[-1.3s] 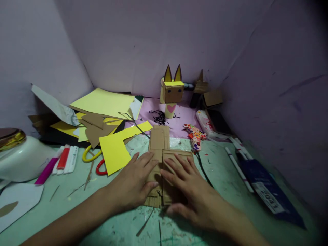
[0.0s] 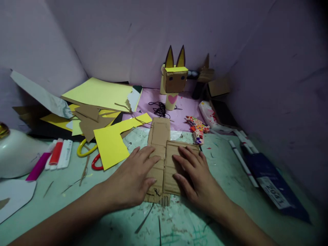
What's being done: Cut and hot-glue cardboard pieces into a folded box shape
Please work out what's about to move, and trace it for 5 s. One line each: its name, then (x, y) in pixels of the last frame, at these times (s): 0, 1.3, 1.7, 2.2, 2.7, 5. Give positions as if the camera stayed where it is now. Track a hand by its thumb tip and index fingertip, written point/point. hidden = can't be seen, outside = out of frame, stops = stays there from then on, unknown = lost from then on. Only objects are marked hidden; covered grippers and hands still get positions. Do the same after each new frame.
square cardboard piece: (179, 168) (169, 186) (185, 164) (176, 159) (187, 153) (189, 143)
red and yellow scissors: (93, 154) (97, 162) (97, 154) (62, 114) (64, 131) (136, 153)
L-shaped yellow paper: (113, 143) (113, 143) (115, 136) (91, 116) stops
left hand: (151, 178)/(160, 159) (90, 161)/(94, 160) (97, 149)/(94, 146) (70, 121)/(85, 112) (77, 122)/(86, 122) (143, 151)/(146, 149)
right hand: (177, 174)/(173, 158) (179, 169)/(173, 157) (193, 155)/(184, 146) (187, 150)/(179, 145) (191, 146)/(182, 140) (202, 142)/(194, 133)

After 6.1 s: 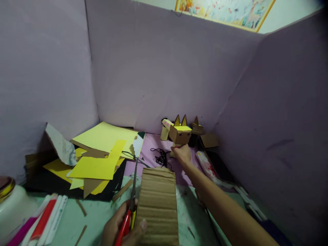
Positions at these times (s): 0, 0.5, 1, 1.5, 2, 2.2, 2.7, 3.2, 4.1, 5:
square cardboard piece: hidden hidden hidden (174, 222) (175, 223) (174, 232) outside (206, 215) (206, 241) (203, 244)
red and yellow scissors: hidden hidden hidden outside outside outside (129, 235) (133, 228) (138, 236) (138, 236)
narrow creased cardboard strip: outside outside outside outside outside outside outside outside (166, 245) (163, 218)
yellow cardboard animal model: (178, 135) (184, 133) stops
right hand: (177, 144)/(179, 142) (188, 143)/(190, 142) (197, 144)/(198, 142) (185, 244)/(169, 215) (186, 222)/(168, 215) (185, 228)/(168, 221) outside (215, 222)/(208, 221) outside/(210, 227) outside/(211, 220)

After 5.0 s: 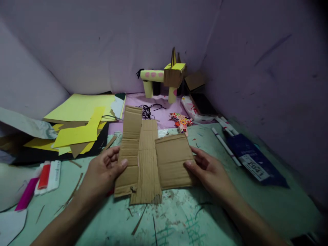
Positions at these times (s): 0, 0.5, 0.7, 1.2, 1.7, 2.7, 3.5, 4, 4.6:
square cardboard piece: (176, 161) (168, 159) stops
narrow creased cardboard strip: (129, 152) (128, 154) (127, 155) (115, 162) (131, 173) (149, 142) (153, 133) (148, 136) (144, 145)
left hand: (133, 161)/(127, 149) (137, 168)/(135, 165) (135, 167)/(135, 165) (132, 187)/(142, 160) (142, 189)/(151, 172) (126, 175)/(134, 167) (129, 173)/(129, 180) (128, 168)/(130, 178) (123, 169)/(130, 156)
right hand: (186, 160)/(186, 146) (139, 177)/(145, 169) (138, 169)/(146, 172) (121, 172)/(128, 177) (133, 162)/(136, 162) (136, 165)/(144, 147) (133, 177)/(137, 161) (137, 182)/(134, 166) (141, 178)/(138, 163)

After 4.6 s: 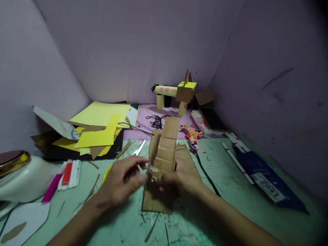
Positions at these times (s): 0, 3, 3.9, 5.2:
narrow creased cardboard strip: (165, 152) (162, 176) (162, 178) (164, 185)
right hand: (159, 183)/(154, 169) (165, 227)/(157, 210) (156, 171)/(157, 171) (159, 176)/(157, 173)

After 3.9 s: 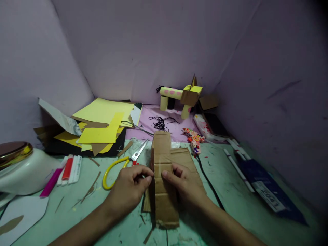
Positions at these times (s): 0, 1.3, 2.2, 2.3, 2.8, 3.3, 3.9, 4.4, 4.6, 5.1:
narrow creased cardboard strip: (165, 180) (167, 187) (169, 200) (167, 201) (166, 185) (199, 176) (144, 153) (154, 153) (150, 155) (149, 154)
left hand: (151, 176)/(154, 179) (162, 188)/(153, 194) (153, 171)/(149, 175) (152, 170)/(149, 168) (154, 172)/(149, 182) (154, 184)/(155, 181) (148, 168)/(144, 165) (149, 165)/(144, 176) (152, 176)/(161, 176) (149, 181)/(158, 177)
right hand: (160, 172)/(159, 173) (162, 178)/(160, 174) (164, 175)/(158, 173) (161, 178)/(154, 175) (161, 177)/(153, 165) (210, 172)/(208, 160) (170, 162)/(176, 168) (166, 163)/(169, 166) (162, 172)/(164, 171) (158, 181)/(151, 172)

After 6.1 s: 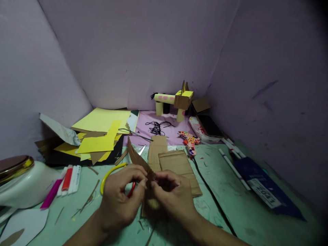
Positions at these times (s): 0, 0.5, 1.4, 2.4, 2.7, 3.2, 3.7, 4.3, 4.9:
narrow creased cardboard strip: (140, 163) (138, 162) (140, 156) (140, 158) (139, 161) (138, 161) (139, 161) (144, 176) (141, 177)
left hand: (146, 180)/(147, 184) (145, 184)/(153, 186) (147, 181)/(151, 188) (151, 177)/(157, 176) (149, 184)/(154, 187) (151, 182)/(152, 190) (149, 172)/(146, 177) (137, 164)/(137, 172) (122, 155)/(124, 160)
right hand: (152, 182)/(149, 179) (150, 184)/(146, 181) (149, 187)/(142, 175) (154, 180)/(148, 171) (152, 184)/(150, 180) (153, 184)/(150, 186) (155, 186)/(153, 186) (157, 187)/(154, 186) (155, 189)/(153, 190)

